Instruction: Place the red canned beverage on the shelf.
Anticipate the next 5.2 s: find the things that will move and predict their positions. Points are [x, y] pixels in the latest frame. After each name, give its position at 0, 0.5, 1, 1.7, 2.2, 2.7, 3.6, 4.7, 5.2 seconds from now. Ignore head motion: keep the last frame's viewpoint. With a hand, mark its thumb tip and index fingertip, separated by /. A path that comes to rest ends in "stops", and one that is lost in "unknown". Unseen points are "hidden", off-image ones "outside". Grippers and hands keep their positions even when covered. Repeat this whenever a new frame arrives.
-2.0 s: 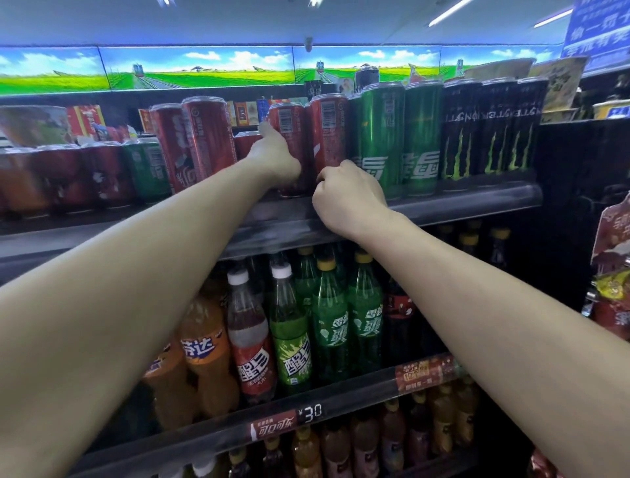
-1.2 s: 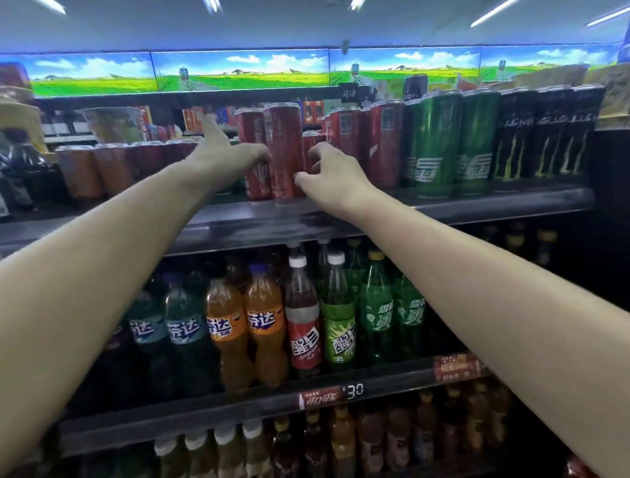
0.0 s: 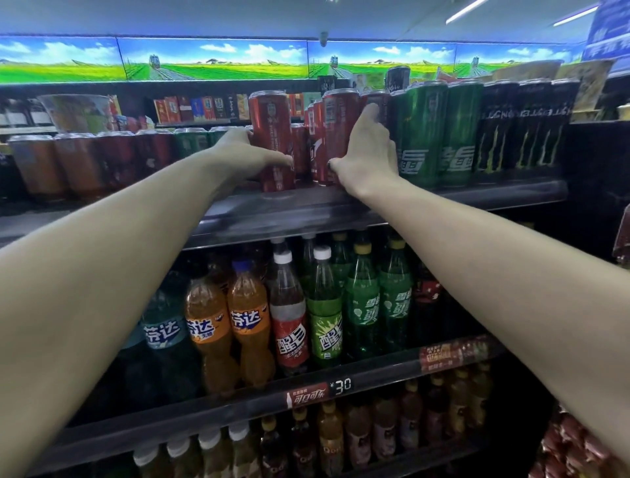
tall red cola can: [273, 140] [314, 139] [372, 135] [393, 134] [394, 161] stops
left hand: [295, 165]/[286, 155] [333, 162]/[323, 151] [384, 150]/[365, 148] [375, 168]/[366, 166] [335, 223]/[335, 217] outside outside outside outside
right hand: [336, 158]/[360, 122] [369, 145]/[356, 135] [395, 151]/[387, 143] [408, 171]/[396, 152] [373, 262]/[369, 249] outside outside outside outside

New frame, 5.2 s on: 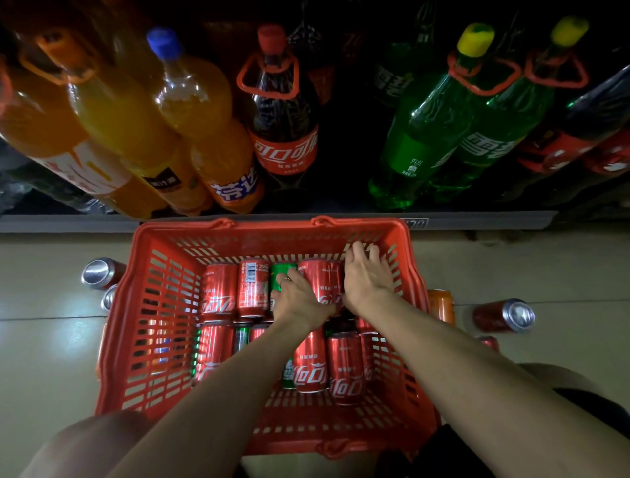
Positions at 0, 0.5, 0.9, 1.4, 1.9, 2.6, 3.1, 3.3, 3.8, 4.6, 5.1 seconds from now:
tall red cola can: [364, 317] [363, 308] [362, 294] hidden hidden hidden hidden hidden hidden hidden hidden
left hand: [340, 303]/[289, 273] [343, 290]/[306, 283] [326, 284]/[323, 282] unknown
right hand: [347, 297]/[351, 251] [344, 281]/[353, 247] [350, 274]/[359, 255] unknown

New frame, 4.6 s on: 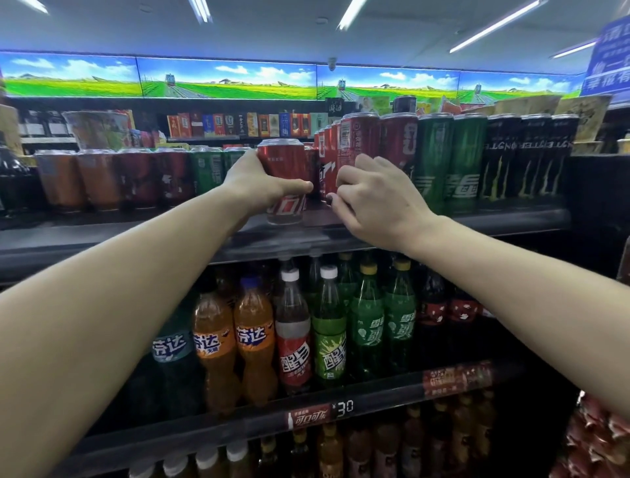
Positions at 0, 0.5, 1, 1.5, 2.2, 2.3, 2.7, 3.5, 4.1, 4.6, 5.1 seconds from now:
short red cola can: [283, 181] [284, 180] [281, 176] [303, 171] [305, 161] [306, 163] [306, 163] hidden hidden hidden hidden
left hand: [318, 191]/[296, 172] [300, 201]/[283, 196] [264, 197]/[242, 192] [257, 201]/[246, 207] [254, 193]/[242, 206] [253, 188]/[240, 200] [245, 268]/[237, 267] outside outside outside outside
right hand: [332, 191]/[352, 206] [329, 191]/[334, 194] [259, 186]/[287, 189] [292, 191]/[295, 189] [283, 188]/[288, 188] [280, 175]/[283, 176] [276, 268]/[267, 259] outside outside outside outside

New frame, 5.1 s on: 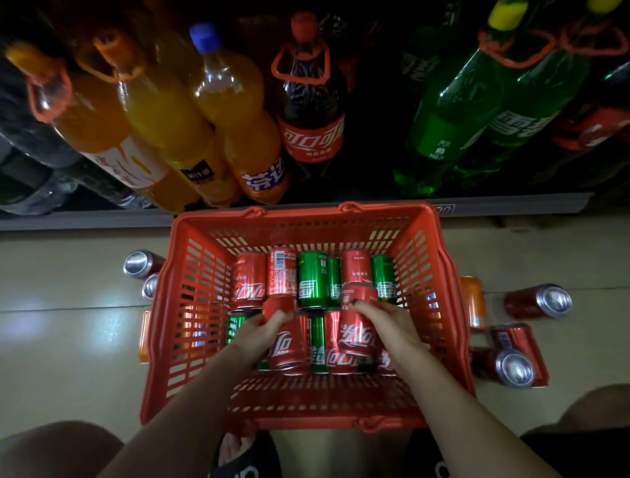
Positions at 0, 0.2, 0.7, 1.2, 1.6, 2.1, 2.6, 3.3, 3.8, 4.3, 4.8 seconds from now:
short red cola can: [282, 333] [295, 334] [308, 336] [306, 336] [304, 346] [301, 346] [300, 351] [297, 343] [299, 338] hidden hidden
short red cola can: [358, 318] [346, 324] [346, 330] [345, 331] [344, 335] [341, 340] [341, 346] [336, 343] [345, 335] hidden hidden
short red cola can: [298, 357] [298, 357] [296, 365] [294, 374] hidden hidden hidden hidden hidden hidden hidden
short red cola can: [339, 348] [339, 348] [337, 372] [330, 372] hidden hidden hidden hidden [334, 285] hidden hidden
left hand: [290, 322]/[288, 329] [302, 320]/[299, 318] [318, 317]/[312, 309] [320, 317]/[312, 310] [318, 325]/[315, 323] [321, 322]/[314, 316] [318, 321]/[316, 322] [312, 315]/[317, 323] [311, 309]/[319, 316] unknown
right hand: [349, 310]/[354, 312] [333, 311]/[342, 305] [328, 317]/[328, 314] [333, 319]/[323, 321] [327, 325]/[329, 322] [320, 344]/[326, 317] [320, 342]/[322, 330] [319, 344]/[321, 327] [328, 338]/[323, 313] unknown

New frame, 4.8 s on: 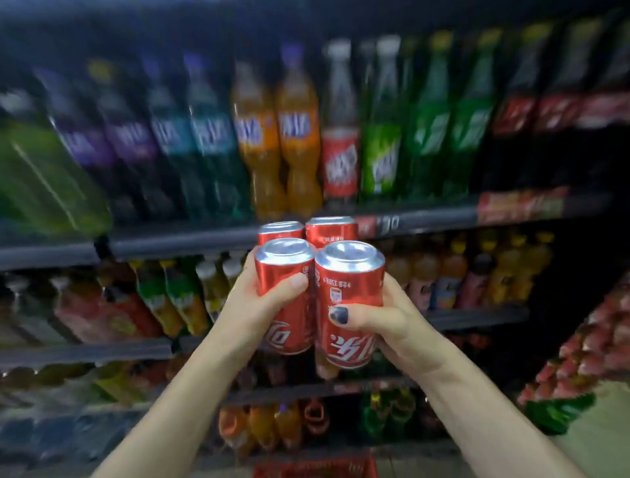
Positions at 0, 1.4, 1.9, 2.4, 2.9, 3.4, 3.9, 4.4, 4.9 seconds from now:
short red cola can: [286, 296] outside outside outside outside outside outside outside outside
short red cola can: [349, 304] outside outside outside outside outside outside outside outside
short red cola can: [281, 233] outside outside outside outside hidden hidden hidden hidden
short red cola can: [332, 231] hidden hidden outside hidden hidden hidden hidden hidden
left hand: [312, 279]/[290, 244] outside outside outside outside outside outside outside outside
right hand: [327, 312]/[318, 258] outside outside outside outside outside outside outside outside

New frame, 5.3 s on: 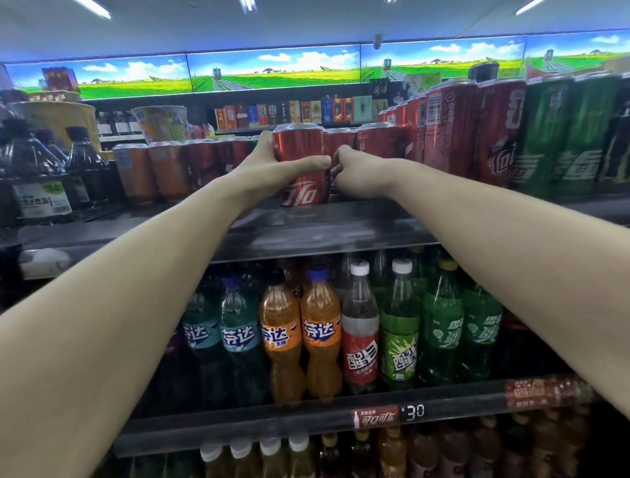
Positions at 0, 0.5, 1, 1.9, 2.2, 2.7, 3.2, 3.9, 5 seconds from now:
short red cola can: [300, 166] [304, 166] [319, 163] [366, 165] [385, 163] [389, 145] [404, 148] hidden hidden
left hand: [335, 161]/[301, 140] [323, 167]/[297, 146] [338, 170]/[331, 154] [363, 176]/[346, 162] [346, 179]/[317, 158] [340, 188]/[341, 176] [314, 198]/[310, 185] outside outside
right hand: [338, 180]/[336, 167] [345, 189]/[336, 150] [350, 174]/[339, 146] [348, 148]/[367, 101] [397, 148]/[393, 108] [389, 168]/[376, 164] [365, 198]/[361, 185] outside outside

